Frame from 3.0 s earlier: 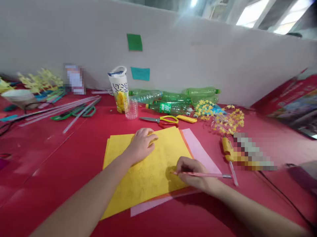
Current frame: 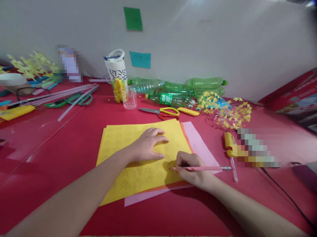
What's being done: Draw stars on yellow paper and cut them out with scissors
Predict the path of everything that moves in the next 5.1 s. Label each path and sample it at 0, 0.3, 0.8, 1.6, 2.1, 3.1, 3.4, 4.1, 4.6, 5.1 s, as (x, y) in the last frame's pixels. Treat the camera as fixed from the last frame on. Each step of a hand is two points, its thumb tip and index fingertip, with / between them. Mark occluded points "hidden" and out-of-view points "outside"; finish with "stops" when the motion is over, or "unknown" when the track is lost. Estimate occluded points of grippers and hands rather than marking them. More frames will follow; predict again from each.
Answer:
pink pencil: (202, 169) (199, 170) (200, 170) (204, 169) (202, 175) (201, 167) (204, 172) (199, 169) (200, 168) (201, 168)

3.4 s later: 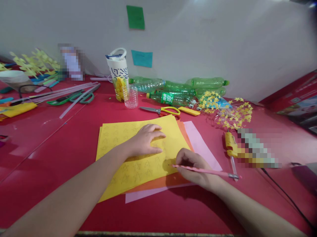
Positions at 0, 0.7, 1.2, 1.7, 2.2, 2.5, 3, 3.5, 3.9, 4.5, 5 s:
pink pencil: (205, 171) (199, 168) (200, 167) (201, 167) (202, 166) (200, 168) (198, 170) (204, 169) (205, 171) (203, 175) (205, 162)
right hand: (179, 167)/(181, 167) (177, 169)/(180, 170) (178, 165)/(181, 167) (179, 168)/(183, 168) (180, 168)/(184, 169) (176, 169)/(180, 170) (175, 168)/(179, 170) (180, 167)/(184, 168) (180, 167)/(185, 169) (178, 173)/(181, 175) (181, 153)/(183, 155)

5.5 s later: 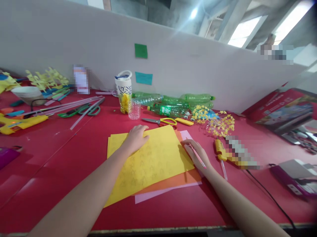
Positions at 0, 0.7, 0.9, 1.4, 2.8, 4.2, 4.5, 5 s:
pink pencil: (196, 154) (193, 141) (191, 142) (191, 142) (193, 143) (191, 143) (191, 143) (194, 143)
yellow paper with drawn stars: (148, 161) (154, 168) stops
left hand: (148, 135)/(149, 128) (160, 148)/(164, 143) (164, 150)/(169, 148) stops
right hand: (187, 145)/(183, 144) (178, 140)/(178, 141) (177, 141)/(179, 142) (177, 142)/(179, 143) (179, 142)/(180, 142) (177, 142)/(179, 143) (178, 142)/(178, 144) (180, 143)/(182, 143)

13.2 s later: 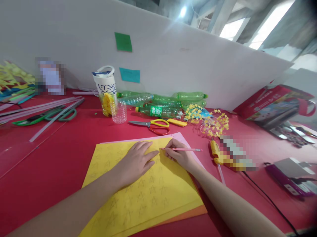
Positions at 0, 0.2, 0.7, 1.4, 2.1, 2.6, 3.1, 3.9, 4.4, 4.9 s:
right hand: (166, 148)/(168, 151) (166, 149)/(168, 151) (170, 153)/(172, 153) (169, 152)/(171, 153) (171, 152)/(173, 152) (172, 153)/(175, 153) (168, 153)/(171, 154) (172, 151)/(174, 153) (171, 153)/(174, 154) (170, 155)/(174, 156)

